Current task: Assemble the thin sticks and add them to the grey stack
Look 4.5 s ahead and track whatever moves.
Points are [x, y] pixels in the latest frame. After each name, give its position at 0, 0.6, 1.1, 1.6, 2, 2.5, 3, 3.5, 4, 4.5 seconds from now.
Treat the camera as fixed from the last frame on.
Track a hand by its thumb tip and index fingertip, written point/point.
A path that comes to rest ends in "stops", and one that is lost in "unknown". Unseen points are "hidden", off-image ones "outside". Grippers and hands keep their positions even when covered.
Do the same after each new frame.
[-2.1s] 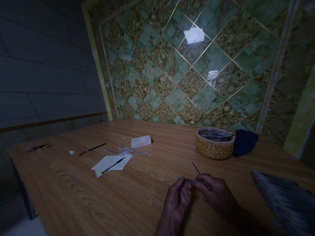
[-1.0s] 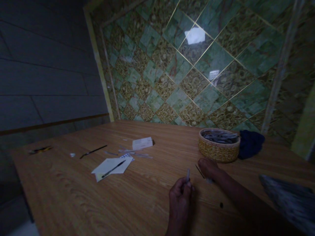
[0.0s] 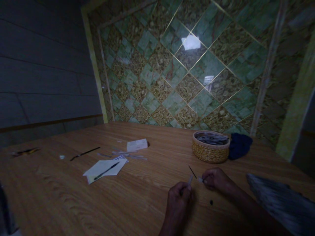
clear pen barrel: [188, 184] [203, 196] [203, 197] [204, 200] [205, 203] stops
small pen tip cone: [203, 180] [212, 190] [210, 192] [211, 196] [211, 198] [211, 201] [210, 200] [210, 199] hidden hidden
left hand: [191, 187]/[193, 193] [206, 197]/[206, 209] [207, 199]/[207, 210] [207, 200]/[205, 215] [207, 202]/[203, 217] [208, 204]/[204, 220] [207, 204]/[203, 220] [206, 203]/[202, 218] [207, 208]/[202, 215] [208, 207]/[203, 217]
right hand: [205, 181]/[203, 182] [213, 191]/[211, 190] [212, 193]/[210, 192] [212, 197]/[210, 198] [214, 202]/[210, 201] [215, 204]/[212, 206] [214, 201]/[213, 208] [213, 201]/[212, 204] [208, 193]/[217, 211] [209, 193]/[216, 208]

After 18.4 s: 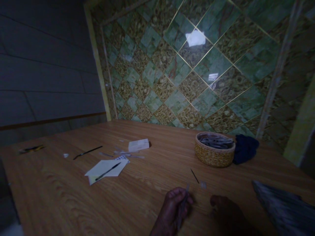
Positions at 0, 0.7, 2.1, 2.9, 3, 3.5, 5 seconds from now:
clear pen barrel: [183, 205] [184, 208] [182, 203] [186, 205] [187, 206] [194, 212] [187, 209]
thin dark pen refill: [195, 176] [195, 176] [191, 180] [204, 191] [204, 193] hidden hidden
left hand: [186, 190]/[187, 197] [189, 193]/[189, 200] [187, 191]/[187, 198] [192, 197]/[193, 205] [193, 197]/[193, 206] [198, 207]/[198, 216] [192, 198]/[192, 204]
right hand: [217, 211]/[211, 206] [219, 215]/[213, 213] [200, 185]/[197, 184] [221, 189]/[216, 194] [221, 189]/[217, 195] [213, 203]/[216, 214] [221, 215]/[211, 210]

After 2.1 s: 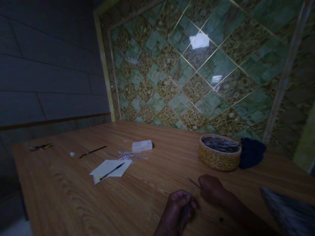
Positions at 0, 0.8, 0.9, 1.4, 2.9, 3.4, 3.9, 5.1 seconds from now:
clear pen barrel: [187, 207] [191, 210] [192, 211] [199, 217] [192, 214] [194, 209] [195, 208] [204, 217]
thin dark pen refill: [195, 184] [210, 195] [210, 197] hidden hidden hidden hidden hidden
small black end cap: [221, 220] [221, 220] [221, 220] [221, 220] [221, 220] [217, 211] [212, 202] [214, 208]
left hand: [191, 194]/[191, 202] [197, 201]/[197, 209] [198, 201]/[198, 210] [203, 212]/[203, 221] [197, 202]/[197, 208] [199, 204]/[198, 209] [199, 205]/[200, 212] [206, 214]/[206, 221]
right hand: [205, 189]/[201, 187] [228, 194]/[223, 199] [227, 194]/[223, 200] [219, 208]/[223, 220] [227, 222]/[216, 216] [225, 218]/[219, 220] [213, 204]/[211, 204] [214, 208]/[212, 212]

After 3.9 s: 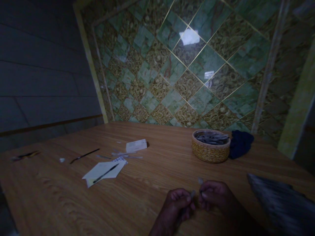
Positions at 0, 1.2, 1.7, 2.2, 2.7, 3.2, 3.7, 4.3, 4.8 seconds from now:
clear pen barrel: [187, 200] [195, 207] [196, 210] [195, 211] [196, 211] stops
small black end cap: [201, 193] [203, 197] [204, 201] [204, 202] [205, 203] [206, 203] [206, 203] stops
left hand: [190, 196]/[192, 202] [197, 204]/[197, 211] [199, 207]/[200, 215] [199, 207]/[200, 216] [200, 208]/[200, 217] [200, 208]/[200, 218] [201, 209]/[200, 218] stops
right hand: [202, 194]/[201, 194] [204, 198]/[202, 201] [206, 201]/[204, 207] stops

